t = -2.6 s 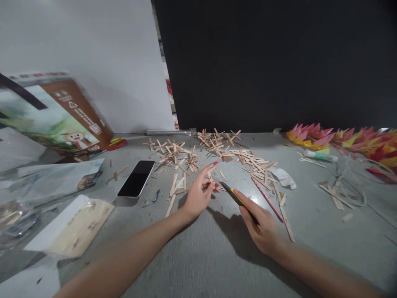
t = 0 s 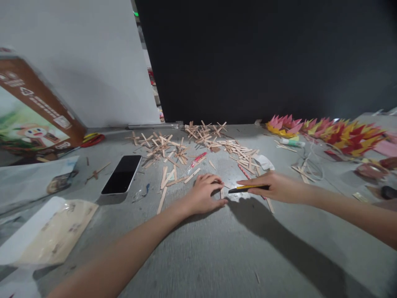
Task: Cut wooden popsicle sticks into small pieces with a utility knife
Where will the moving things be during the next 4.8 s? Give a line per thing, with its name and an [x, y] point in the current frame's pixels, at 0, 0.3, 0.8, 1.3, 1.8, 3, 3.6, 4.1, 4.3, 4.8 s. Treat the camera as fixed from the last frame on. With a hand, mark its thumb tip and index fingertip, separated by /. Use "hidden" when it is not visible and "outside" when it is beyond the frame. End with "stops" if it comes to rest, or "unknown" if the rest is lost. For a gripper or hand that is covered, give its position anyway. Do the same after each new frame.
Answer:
yellow and black utility knife: [239, 184] [241, 188] [239, 189] [242, 186] [241, 190] [230, 189] [232, 189] [227, 188] stops
left hand: [229, 205]/[228, 191] [228, 205]/[227, 187] [227, 205]/[227, 189] [229, 207]/[227, 181] [229, 207]/[226, 185] [229, 208]/[229, 185] [228, 206]/[229, 185] [229, 205]/[229, 183] [226, 205]/[229, 188] [225, 205]/[229, 190]

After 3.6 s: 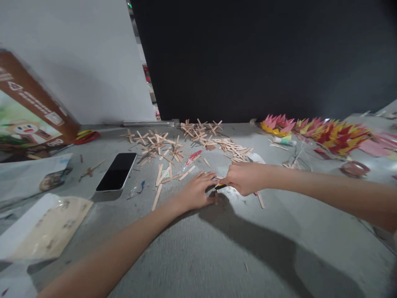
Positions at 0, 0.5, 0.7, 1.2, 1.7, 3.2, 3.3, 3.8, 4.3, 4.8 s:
yellow and black utility knife: [225, 185] [220, 184] [219, 185] [220, 186] [228, 188] [224, 187] [224, 187] [237, 188] [234, 194] [231, 196]
short wooden popsicle stick piece: [216, 192] [216, 191] [216, 191] [216, 191] [217, 189] [217, 189] [217, 187] [217, 185] [216, 188] [218, 184]
left hand: [221, 202]/[223, 182] [222, 201]/[222, 180] [220, 201]/[223, 185] [218, 201]/[222, 187] [219, 199]/[221, 183] [220, 199]/[220, 182] [220, 199]/[220, 180] [221, 199]/[217, 185] [213, 189]/[212, 195] [213, 191]/[210, 197]
right hand: [235, 185]/[228, 188] [236, 184]/[223, 186] [235, 185]/[217, 187] [236, 188]/[220, 189] [238, 190]/[224, 189] [236, 191]/[223, 189] [237, 190]/[224, 188] [238, 191]/[227, 185] [241, 200]/[228, 190] [237, 201]/[226, 191]

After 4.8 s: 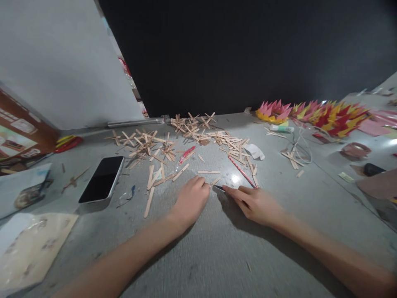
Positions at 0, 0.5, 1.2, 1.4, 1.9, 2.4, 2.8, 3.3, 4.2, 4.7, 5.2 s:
yellow and black utility knife: [228, 193] [228, 191] [233, 188] [233, 185] [229, 186] [223, 182] [217, 179] [221, 181] [232, 174] [223, 171] [213, 172]
short wooden popsicle stick piece: [214, 182] [212, 180] [210, 180] [210, 181] [209, 180] [209, 182] [207, 182] [209, 202] [207, 182] [202, 158] [192, 157]
left hand: [209, 189]/[207, 195] [209, 187]/[209, 192] [209, 187]/[208, 182] [209, 188]/[209, 177] [209, 188]/[208, 178] [208, 188]/[209, 178] [209, 188]/[210, 179] [188, 165]/[193, 164] [200, 185]/[203, 190] [201, 163]/[202, 166] [198, 163]/[195, 164]
right hand: [235, 198]/[223, 188] [233, 196]/[222, 186] [234, 192]/[223, 182] [234, 187]/[221, 180] [229, 187]/[218, 182] [230, 183]/[219, 185] [228, 182]/[221, 184] [225, 181]/[215, 181] [231, 179]/[224, 169] [222, 177]/[216, 163] [214, 176]/[206, 163]

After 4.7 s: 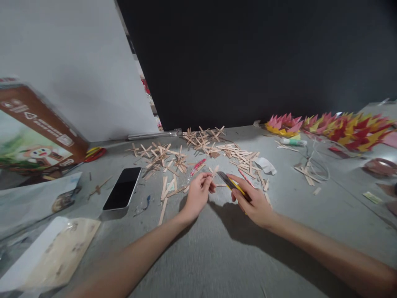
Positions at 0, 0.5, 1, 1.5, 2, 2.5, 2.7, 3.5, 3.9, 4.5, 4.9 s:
yellow and black utility knife: [234, 185] [224, 186] stops
short wooden popsicle stick piece: [214, 172] [205, 171] stops
left hand: [213, 177]/[213, 180] [210, 177]/[207, 177] [210, 177]/[205, 178] [210, 178]/[205, 180] [210, 179]/[207, 182] [210, 177]/[207, 180] [210, 177]/[207, 181] [209, 177]/[209, 180] [209, 177]/[211, 186] stops
right hand: [234, 192]/[227, 177] [225, 190]/[217, 176] [225, 193]/[216, 179] [225, 194]/[216, 179] [224, 194]/[216, 179] [224, 191]/[217, 178] [225, 191]/[216, 178] [225, 190]/[217, 177] [224, 190]/[217, 178] stops

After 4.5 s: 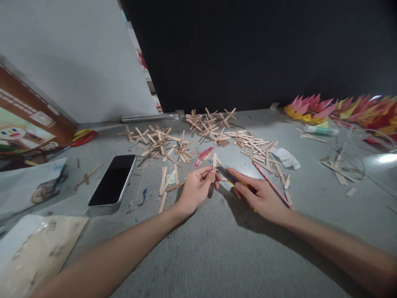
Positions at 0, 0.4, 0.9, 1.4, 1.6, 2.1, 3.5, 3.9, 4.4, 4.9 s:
left hand: [219, 170]/[220, 181] [219, 170]/[220, 180] [219, 171]/[217, 173] stops

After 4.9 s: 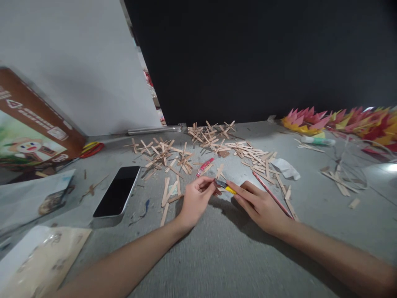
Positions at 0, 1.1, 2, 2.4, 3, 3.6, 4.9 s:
yellow and black utility knife: [232, 190] [231, 192] [230, 192] [231, 193] [229, 192] [230, 192] [239, 185]
right hand: [238, 199]/[226, 182] [237, 199]/[224, 185] [235, 199]/[224, 183] [235, 200]/[224, 184] [235, 200]/[224, 183] [234, 199]/[223, 183] [243, 192]/[232, 181]

